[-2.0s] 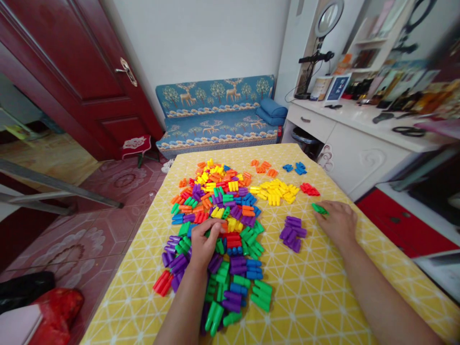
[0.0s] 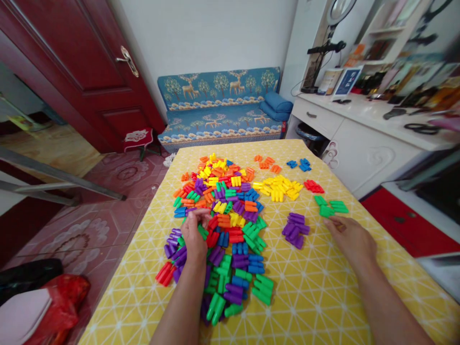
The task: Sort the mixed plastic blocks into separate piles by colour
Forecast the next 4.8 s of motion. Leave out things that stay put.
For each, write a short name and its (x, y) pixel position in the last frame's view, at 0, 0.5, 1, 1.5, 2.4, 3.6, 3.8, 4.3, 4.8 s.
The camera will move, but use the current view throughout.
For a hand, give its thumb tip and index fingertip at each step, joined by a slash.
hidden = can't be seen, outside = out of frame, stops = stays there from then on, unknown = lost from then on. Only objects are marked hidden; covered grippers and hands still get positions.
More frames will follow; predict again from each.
green plastic block: (203, 232) (206, 243) (206, 243) hidden hidden hidden hidden hidden hidden
heap of mixed-colour plastic blocks: (218, 230) (218, 230) (220, 230) (217, 211) stops
left hand: (193, 212)/(208, 212) (209, 210)/(213, 204) (192, 313)/(192, 252) (215, 259)/(216, 225) (200, 209)/(190, 197) (221, 257)/(210, 221) (215, 216)/(212, 197) (210, 199)/(216, 182) (218, 200)/(214, 190)
right hand: (328, 220)/(330, 221) (266, 241)/(260, 237) (259, 302)/(253, 249) (240, 243)/(235, 218) (235, 203)/(242, 189) (232, 226)/(238, 201) (233, 220)/(237, 200) (239, 216)/(238, 202) (240, 216)/(239, 202)

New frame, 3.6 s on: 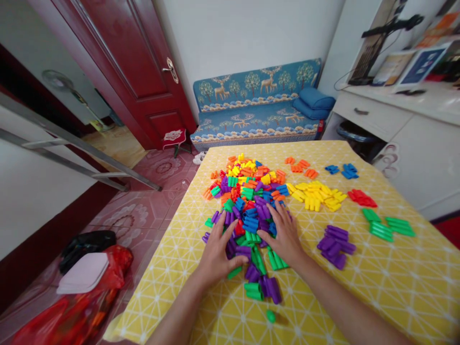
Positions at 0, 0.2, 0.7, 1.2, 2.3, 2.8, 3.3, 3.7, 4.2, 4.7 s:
red plastic block: hidden hidden hidden hidden (264, 222) (269, 221) (273, 220) (275, 220) (376, 188) (371, 198)
red plastic block: hidden hidden hidden hidden (239, 228) (258, 220) stops
left hand: (248, 259)/(238, 221) (243, 217)/(241, 198) (237, 199)/(244, 182) (248, 201)/(244, 191) (258, 234)/(261, 217) (266, 226)/(264, 214) (256, 219)/(254, 212) stops
right hand: (259, 229)/(268, 205) (261, 223)/(266, 203) (267, 220)/(268, 206) (269, 220)/(269, 206) (272, 227)/(267, 218) (269, 227)/(266, 219) (273, 224)/(271, 217) (275, 224)/(272, 218) (380, 186)/(383, 188) (377, 194)/(388, 199)

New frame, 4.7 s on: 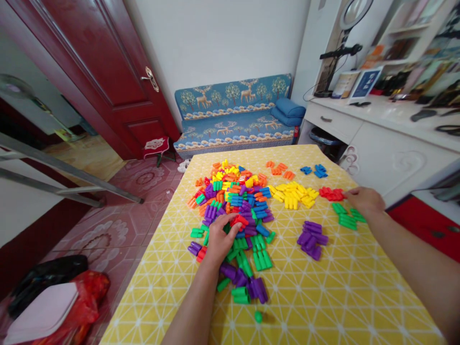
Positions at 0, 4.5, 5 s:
right hand: (342, 190)/(350, 193) (223, 210)/(221, 205) (274, 195)/(267, 193)

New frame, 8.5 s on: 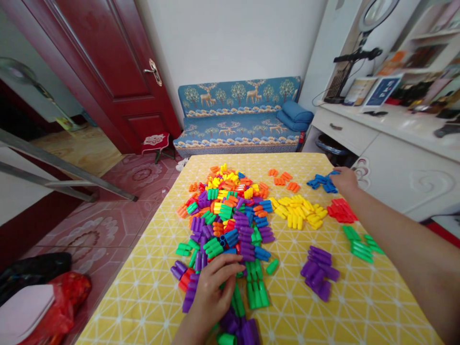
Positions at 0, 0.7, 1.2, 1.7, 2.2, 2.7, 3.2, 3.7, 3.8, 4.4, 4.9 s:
blue plastic block: hidden hidden hidden hidden (266, 238) (331, 183) (325, 183) hidden hidden hidden hidden
purple plastic block: hidden hidden hidden hidden hidden hidden hidden hidden hidden (236, 233) (236, 258)
left hand: (233, 273)/(246, 270) (233, 272)/(246, 270) (227, 268)/(239, 264) (225, 265)/(237, 261) (227, 265)/(238, 262) (227, 265)/(238, 262) (227, 264)/(238, 261) (227, 266)/(239, 263) (227, 266)/(239, 262) (225, 261)/(233, 250) (231, 266)/(235, 251)
right hand: (326, 172)/(331, 168) (323, 186)/(324, 184) (268, 219)/(263, 213) (255, 249)/(253, 236) (269, 242)/(270, 236) (328, 183)/(333, 183) (324, 184)/(322, 184) (251, 241)/(238, 219) (248, 241)/(232, 219) (241, 241)/(231, 222) (236, 268)/(233, 241)

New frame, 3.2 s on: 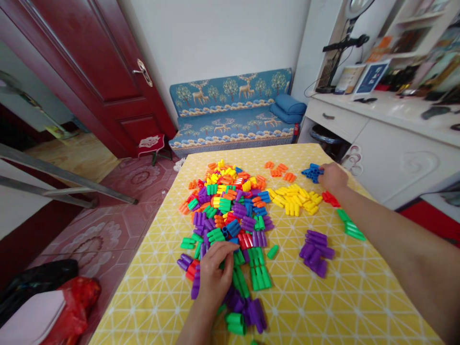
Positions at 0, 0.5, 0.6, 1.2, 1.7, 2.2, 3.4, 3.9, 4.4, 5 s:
purple plastic block: hidden hidden hidden (236, 224) (237, 247) (294, 230) (295, 241) stops
purple plastic block: hidden hidden hidden hidden hidden hidden hidden hidden (236, 194) (229, 238)
left hand: (230, 252)/(240, 249) (230, 254)/(241, 250) (230, 254)/(240, 249) (228, 249)/(234, 238) (233, 253)/(236, 239) (234, 255)/(241, 247) (234, 253)/(242, 249) (234, 253)/(242, 248) (234, 252)/(242, 246) (236, 253)/(226, 231)
right hand: (318, 173)/(316, 172) (251, 230)/(237, 211) (248, 230)/(232, 211) (242, 231)/(231, 214) (238, 255)/(234, 231) (292, 236)/(287, 223) unknown

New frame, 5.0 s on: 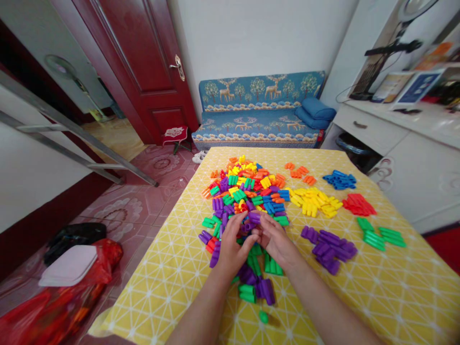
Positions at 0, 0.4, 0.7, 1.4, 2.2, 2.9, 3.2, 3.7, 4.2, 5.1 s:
purple plastic block: (254, 218) (265, 220) (286, 216) (304, 222) (322, 228) (322, 228) hidden hidden hidden hidden
purple plastic block: (245, 228) (254, 231) (251, 230) (253, 228) (261, 232) (336, 229) hidden hidden hidden hidden
red plastic block: hidden hidden hidden hidden hidden (243, 208) (243, 208) (242, 210) (244, 203) (231, 213)
left hand: (255, 235)/(248, 214) (255, 235)/(258, 227) (251, 232)/(252, 228) (251, 233)/(253, 223) (252, 237)/(262, 233) (253, 235)/(262, 232) (250, 230)/(256, 226) (239, 216)/(248, 201) (243, 209)/(249, 201) (234, 212)/(239, 212)
right hand: (260, 218)/(254, 213) (271, 215)/(257, 220) (290, 212)/(283, 217) unknown

